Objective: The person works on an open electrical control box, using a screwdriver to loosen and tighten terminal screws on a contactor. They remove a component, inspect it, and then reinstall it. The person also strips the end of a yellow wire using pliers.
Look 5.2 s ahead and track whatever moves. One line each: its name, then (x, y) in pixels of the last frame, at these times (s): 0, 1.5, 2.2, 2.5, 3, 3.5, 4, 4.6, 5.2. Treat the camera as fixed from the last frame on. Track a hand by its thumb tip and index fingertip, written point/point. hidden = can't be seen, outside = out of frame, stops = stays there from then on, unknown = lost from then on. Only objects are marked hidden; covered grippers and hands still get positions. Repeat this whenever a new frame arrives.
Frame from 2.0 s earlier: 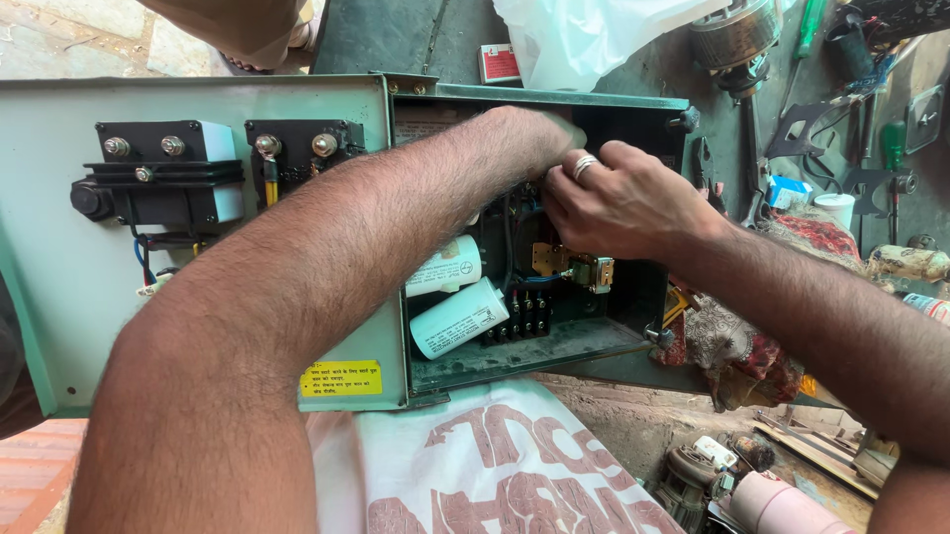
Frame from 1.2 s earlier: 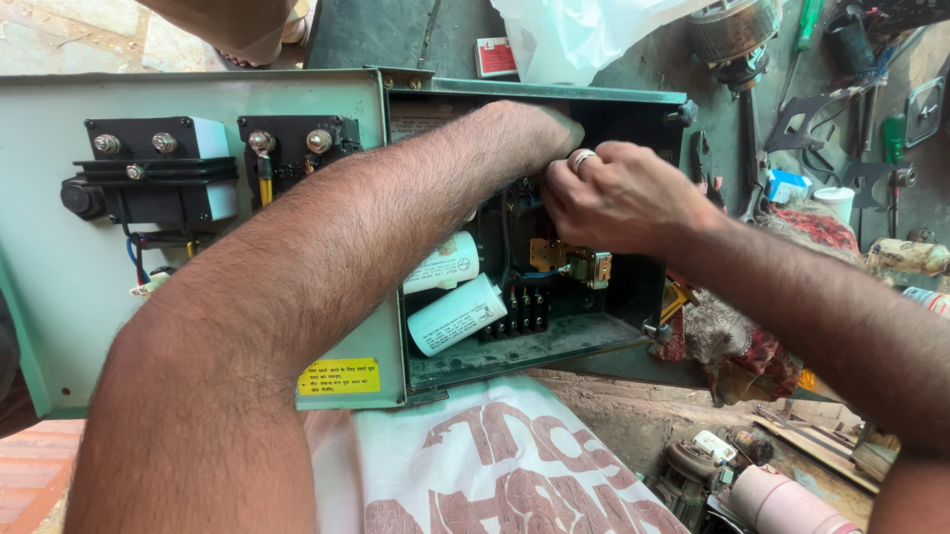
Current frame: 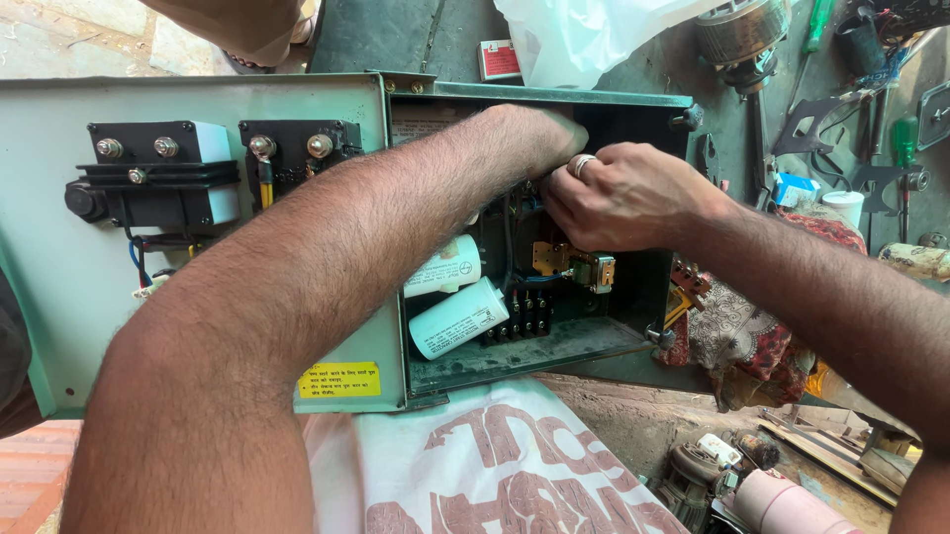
yellow-handled screwdriver: hidden (699, 196) (582, 179) (659, 183) (766, 241) (747, 239) (748, 239) (758, 229) (679, 205)
left hand: (549, 173)/(557, 163) (553, 166)/(559, 173) (539, 168)/(555, 157) (568, 172)/(572, 160) (523, 161)/(526, 156) (524, 168)/(528, 166) (519, 166)/(528, 165) (537, 153)/(535, 161) (568, 137)/(546, 145)
right hand: (562, 192)/(561, 178) (669, 193)/(684, 178) (584, 176)/(599, 186) (631, 181)/(633, 163) (719, 213)/(714, 204) (699, 215)/(696, 206) (700, 216)/(697, 205) (712, 220)/(716, 196) (675, 213)/(694, 192)

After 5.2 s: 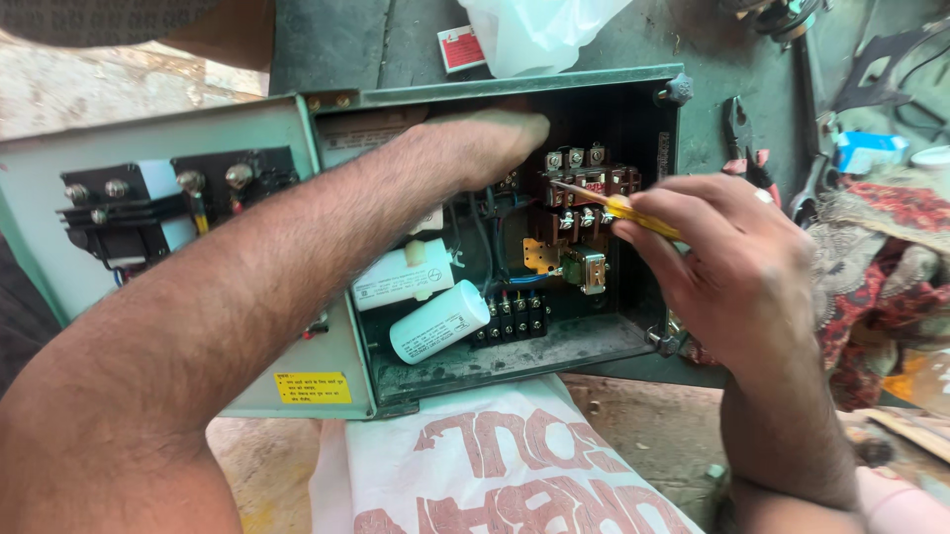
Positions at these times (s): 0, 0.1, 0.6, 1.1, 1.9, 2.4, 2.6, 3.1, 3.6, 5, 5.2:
yellow-handled screwdriver: (623, 209) (588, 205) (544, 187) (534, 182) (540, 176) (536, 175) (530, 169) (522, 180) (512, 177) (518, 175) (532, 176)
left hand: (538, 126)/(527, 133) (543, 124)/(530, 131) (530, 147)/(541, 130) (520, 157)/(545, 125) (525, 154)/(541, 127) unknown
right hand: (622, 219)/(637, 195) (598, 216)/(604, 193) (544, 190)/(540, 161) (535, 190)/(534, 163) (521, 177)/(557, 168) (514, 176)/(554, 163) (528, 179)/(553, 136) (516, 204)/(548, 167) (508, 197)/(536, 159) (517, 176)/(547, 153) (531, 186)/(579, 169)

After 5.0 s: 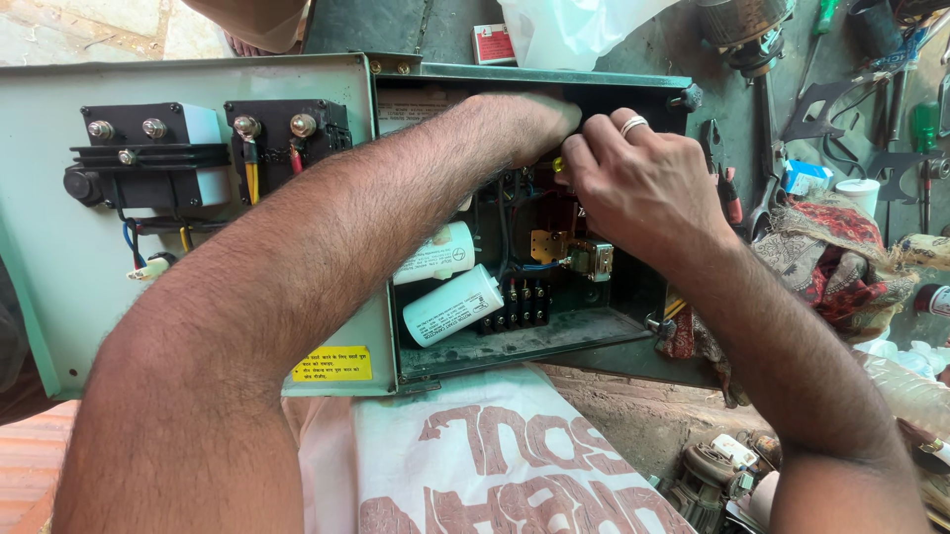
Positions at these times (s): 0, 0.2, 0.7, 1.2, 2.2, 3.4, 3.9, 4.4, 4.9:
right hand: (562, 167)/(589, 149) (561, 181)/(603, 168) (558, 170)/(574, 167) (574, 171)/(562, 152) (577, 163)/(596, 162) (578, 172)/(571, 154) (577, 172)/(576, 152) (576, 183)/(591, 168) (579, 197)/(575, 172)

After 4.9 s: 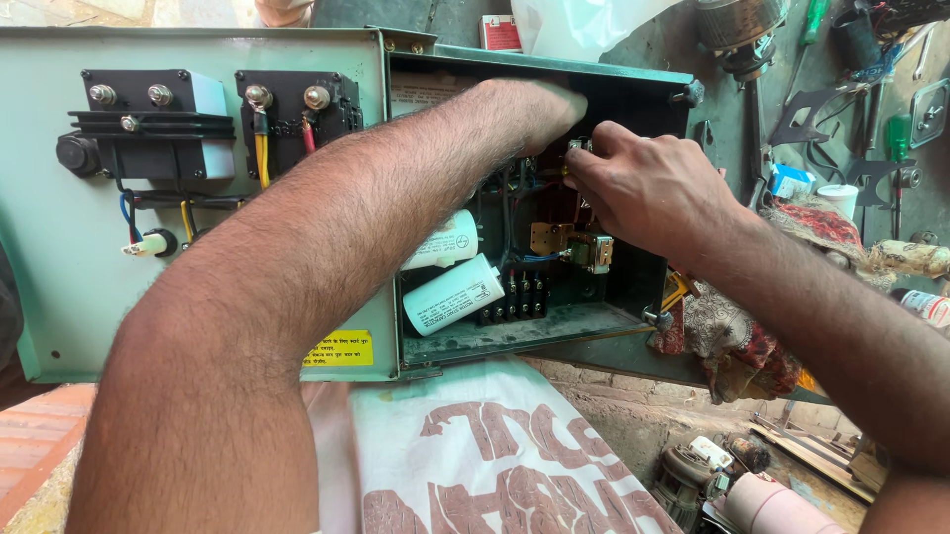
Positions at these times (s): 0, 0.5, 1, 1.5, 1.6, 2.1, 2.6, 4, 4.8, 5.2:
right hand: (585, 190)/(582, 165) (583, 186)/(578, 160) (586, 184)/(573, 164) (559, 179)/(579, 173) (556, 181)/(570, 169) (563, 183)/(573, 168) (570, 183)/(570, 165) (566, 183)/(577, 164) (562, 178)/(585, 171) (562, 176)/(582, 164)

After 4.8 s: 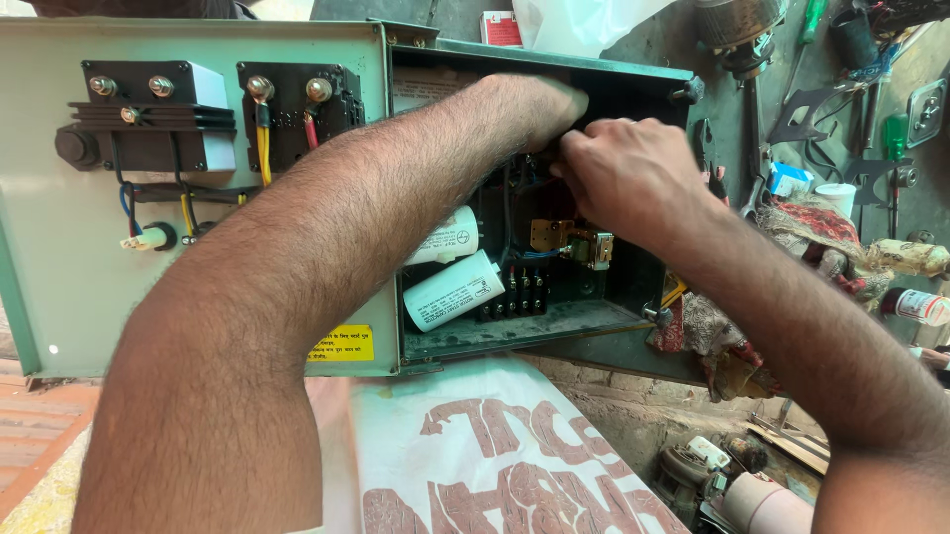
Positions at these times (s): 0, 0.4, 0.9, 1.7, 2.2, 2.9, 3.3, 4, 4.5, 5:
yellow-handled screwdriver: (554, 157) (556, 155) (567, 159) (587, 166) (561, 158) hidden hidden hidden hidden hidden
left hand: (539, 143)/(559, 123) (534, 142)/(558, 121) (548, 143)/(559, 126) (529, 142)/(553, 121) (526, 145)/(549, 122) (525, 144)/(539, 116) (508, 143)/(534, 117) (515, 142)/(529, 123) (517, 141)/(534, 121) (506, 137)/(523, 123)
right hand: (564, 172)/(588, 165) (565, 171)/(584, 159) (575, 159)/(591, 168) (593, 184)/(615, 175) (579, 171)/(592, 169) (573, 161)/(592, 168) (564, 162)/(586, 158) (567, 169)/(580, 177) (574, 171)/(591, 169) (565, 165)/(573, 152)

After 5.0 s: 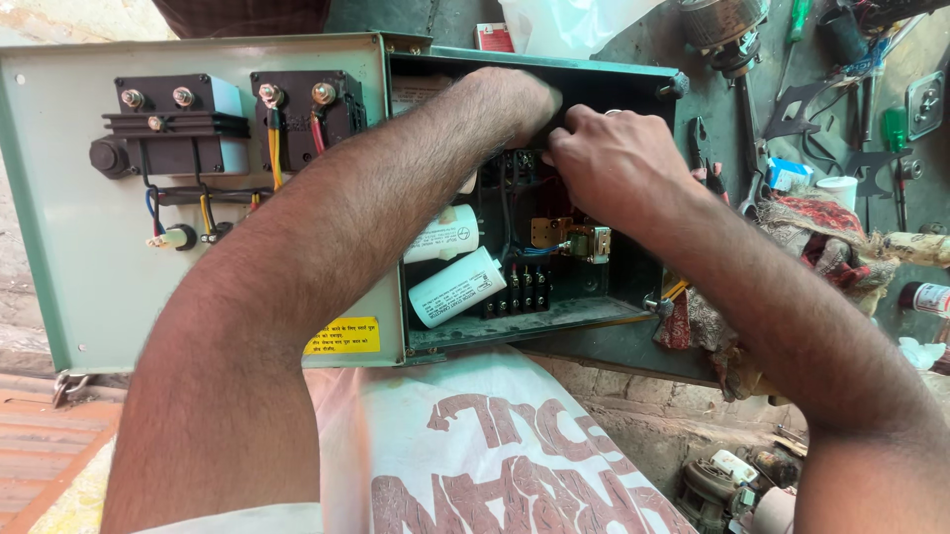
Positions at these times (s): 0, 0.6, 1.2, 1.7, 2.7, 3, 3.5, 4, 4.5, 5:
yellow-handled screwdriver: hidden hidden hidden (615, 193) (714, 323) (700, 230) hidden hidden hidden hidden
brass and maroon contactor part: (675, 288) (675, 288) (675, 288) (675, 288) (675, 288) (675, 288) (685, 283) (718, 355) (680, 366) (693, 340)
left hand: (505, 145)/(521, 131) (504, 145)/(520, 129) (508, 146)/(528, 129) (509, 133)/(527, 118) (540, 314)/(532, 272) (536, 315)/(525, 274) (518, 322)/(507, 289) (689, 381)/(696, 317) (701, 378)/(731, 327) (709, 364)/(705, 297)
right hand: (560, 167)/(567, 155) (551, 164)/(572, 162) (563, 168)/(575, 164) (615, 209)/(632, 198) (701, 322)/(721, 318) (731, 291)/(766, 270) (661, 308)/(734, 274) (768, 377)/(761, 320) (682, 428)/(734, 326) (712, 424)/(755, 359)

